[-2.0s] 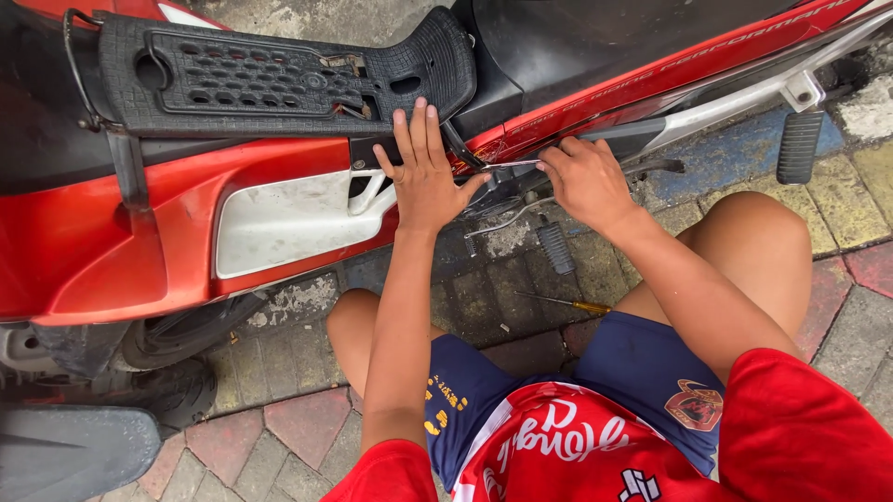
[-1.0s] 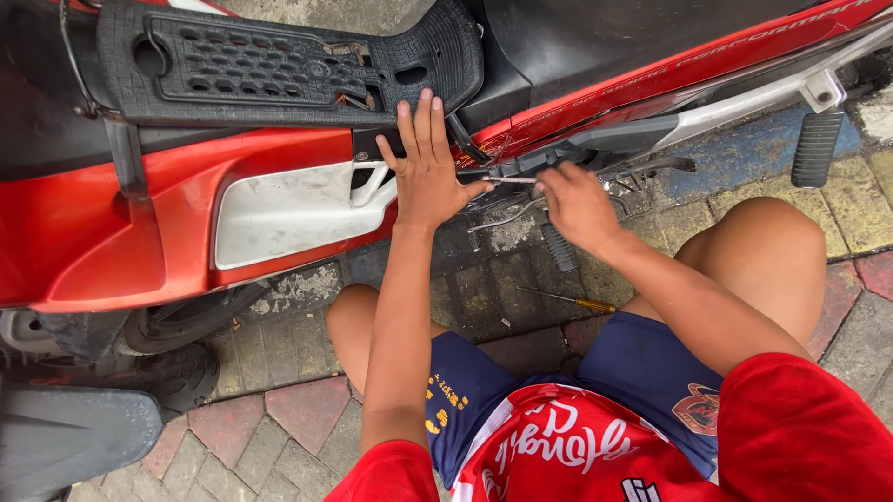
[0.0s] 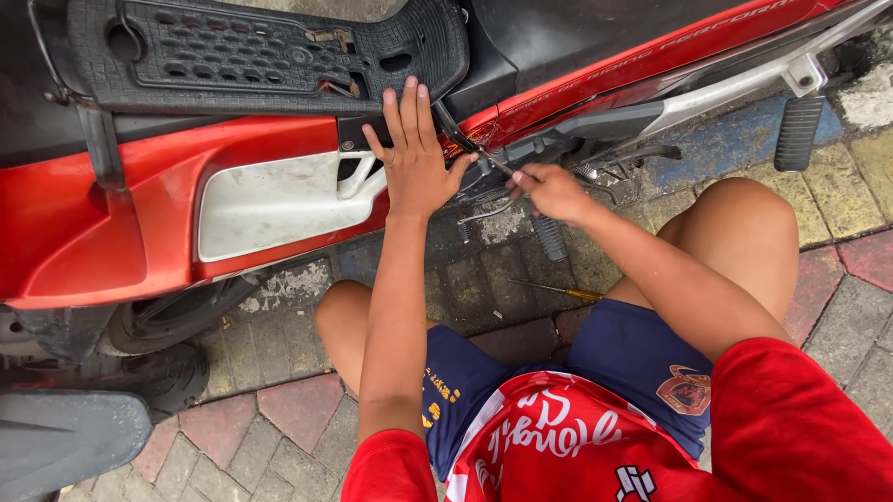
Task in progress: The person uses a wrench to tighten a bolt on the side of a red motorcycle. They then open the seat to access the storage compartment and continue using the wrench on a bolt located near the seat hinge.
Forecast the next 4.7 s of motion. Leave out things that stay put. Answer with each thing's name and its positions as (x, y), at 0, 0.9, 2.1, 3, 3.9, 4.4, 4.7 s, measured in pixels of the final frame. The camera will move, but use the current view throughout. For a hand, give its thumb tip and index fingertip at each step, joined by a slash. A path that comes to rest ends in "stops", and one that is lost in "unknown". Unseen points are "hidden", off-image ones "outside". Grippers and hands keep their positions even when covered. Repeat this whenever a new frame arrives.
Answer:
silver metal wrench: (502, 169) (512, 145) (507, 176) (513, 147) (516, 139) (510, 157) (501, 169)
right hand: (518, 177)/(511, 188) (532, 142)/(534, 132) (530, 178)/(531, 176) (542, 145)/(546, 149) (551, 138)/(540, 123) (531, 164)/(531, 179) (525, 185)/(513, 185)

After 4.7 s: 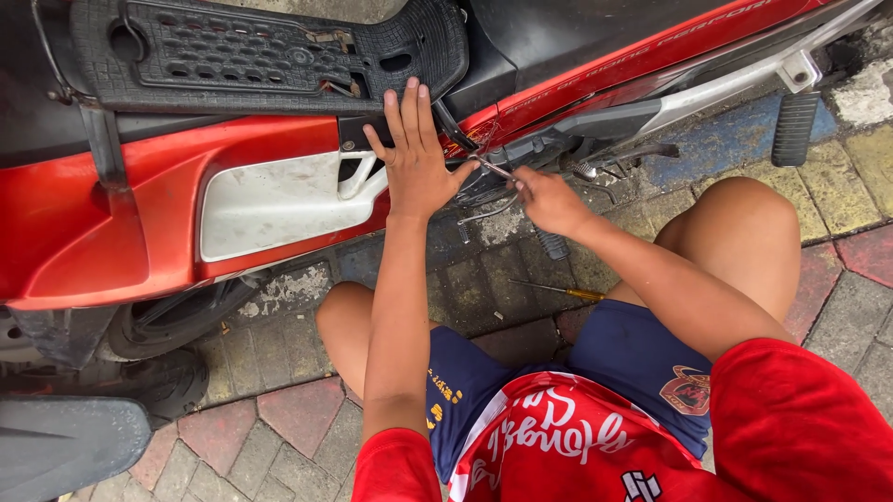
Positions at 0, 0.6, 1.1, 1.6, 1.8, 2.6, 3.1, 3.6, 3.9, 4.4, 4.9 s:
silver metal wrench: (500, 172) (516, 140) (505, 170) (516, 142) (517, 136) (514, 131) (514, 155) (528, 141) (517, 136) (527, 141) (522, 152)
right hand: (523, 188)/(512, 188) (549, 133)/(542, 123) (529, 183)/(517, 190) (553, 141)/(547, 132) (550, 129)/(543, 118) (544, 122)/(540, 113) (532, 163)/(530, 166) (566, 139)/(559, 129) (557, 131)/(544, 119) (556, 141)/(563, 135) (554, 156)/(547, 149)

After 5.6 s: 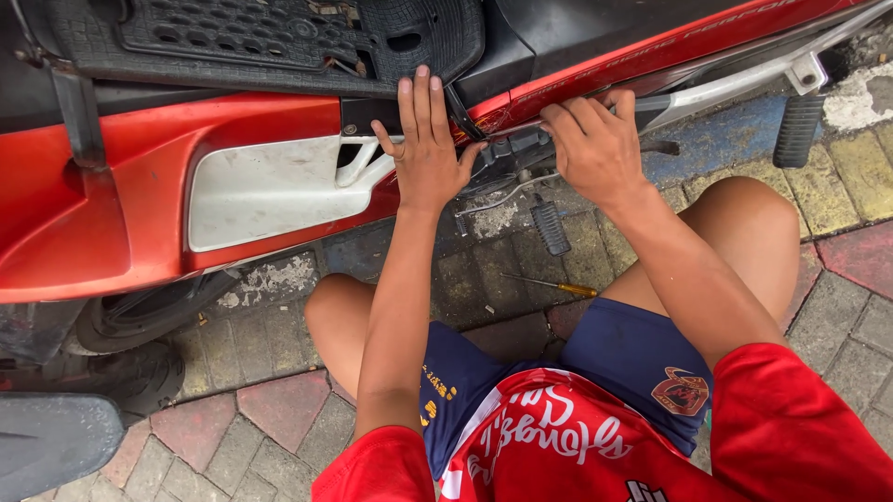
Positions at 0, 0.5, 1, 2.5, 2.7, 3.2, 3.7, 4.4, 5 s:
silver metal wrench: (525, 127) (524, 143) (527, 130) (527, 132) (524, 134) (531, 132) (533, 142) (531, 130) (534, 142)
right hand: (546, 113)/(546, 105) (547, 154)/(539, 144) (563, 131)/(555, 117) (558, 129)/(545, 119) (552, 128)/(538, 118) (563, 133)/(564, 126) (570, 145)/(558, 134) (564, 125)/(566, 116) (567, 143)/(562, 132)

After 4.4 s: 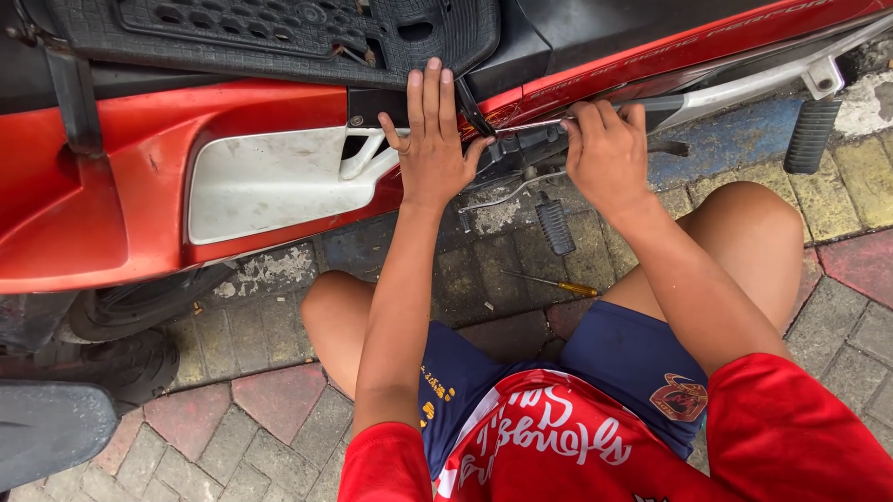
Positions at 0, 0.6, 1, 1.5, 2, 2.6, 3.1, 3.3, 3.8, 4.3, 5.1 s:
right hand: (573, 120)/(575, 110) (576, 138)/(571, 127) (567, 113)/(564, 106) (571, 129)/(568, 123) (583, 132)/(575, 126) (569, 109)/(570, 106) (569, 126)/(568, 121) (568, 127)/(565, 120) (569, 119)/(565, 114) (569, 117)/(569, 112) (578, 138)/(572, 130)

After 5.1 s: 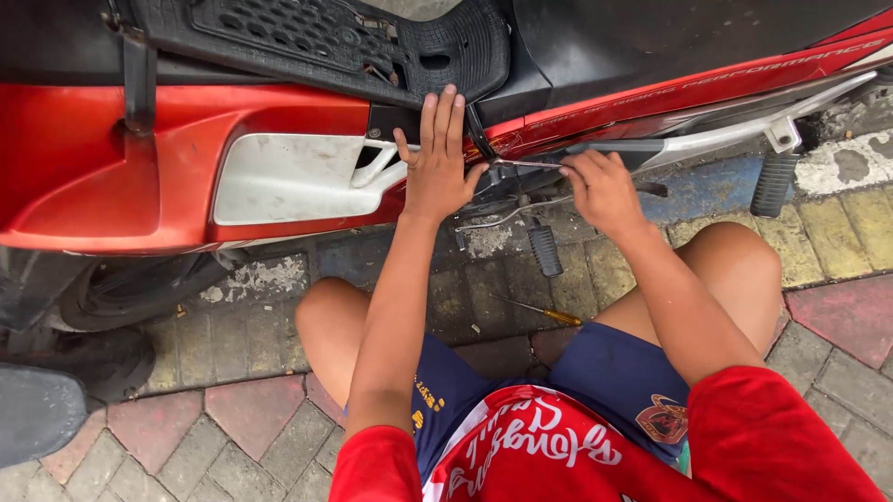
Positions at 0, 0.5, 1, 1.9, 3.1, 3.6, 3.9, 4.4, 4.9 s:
silver metal wrench: (537, 165) (553, 170) (562, 166) (562, 154) outside outside outside outside outside
black motorcycle seat: hidden hidden hidden outside outside outside outside outside (674, 32)
left hand: (488, 158)/(457, 101) (470, 153)/(454, 113) (478, 139)/(482, 140) (467, 157)/(454, 141) unknown
right hand: (568, 171)/(564, 163) (582, 170)/(577, 159) (589, 159)/(584, 157) (600, 150)/(592, 139) outside outside outside outside outside

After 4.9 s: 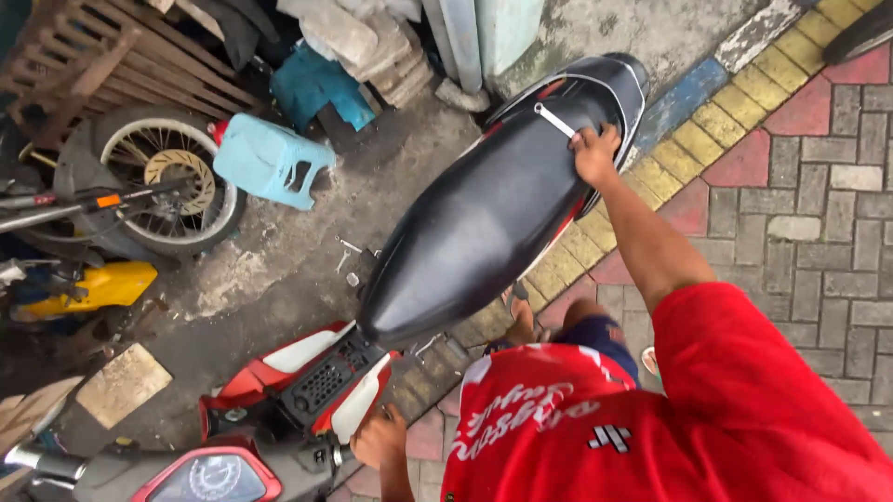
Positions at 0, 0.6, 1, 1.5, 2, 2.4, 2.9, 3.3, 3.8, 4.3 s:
silver metal wrench: (558, 123) (301, 498) (524, 209) (496, 217) (546, 256) (551, 262) (536, 297) (563, 313) (564, 318) (549, 302)
black motorcycle seat: (488, 216) (32, 462) outside (243, 349) stops
left hand: (382, 404)/(380, 422) outside outside (391, 264)/(362, 231) (448, 202)/(434, 211) (451, 223)/(440, 227) (507, 313)/(498, 314) (517, 333)/(522, 328) (527, 315)/(527, 311) (514, 326)/(521, 329)
right hand: (575, 136)/(574, 141) outside (549, 235)/(535, 239) (512, 227)/(510, 222) (567, 264)/(559, 262) (576, 270)/(567, 269) (562, 304)/(553, 298) (572, 317)/(573, 307) (579, 318)/(577, 317) (568, 300)/(568, 302)

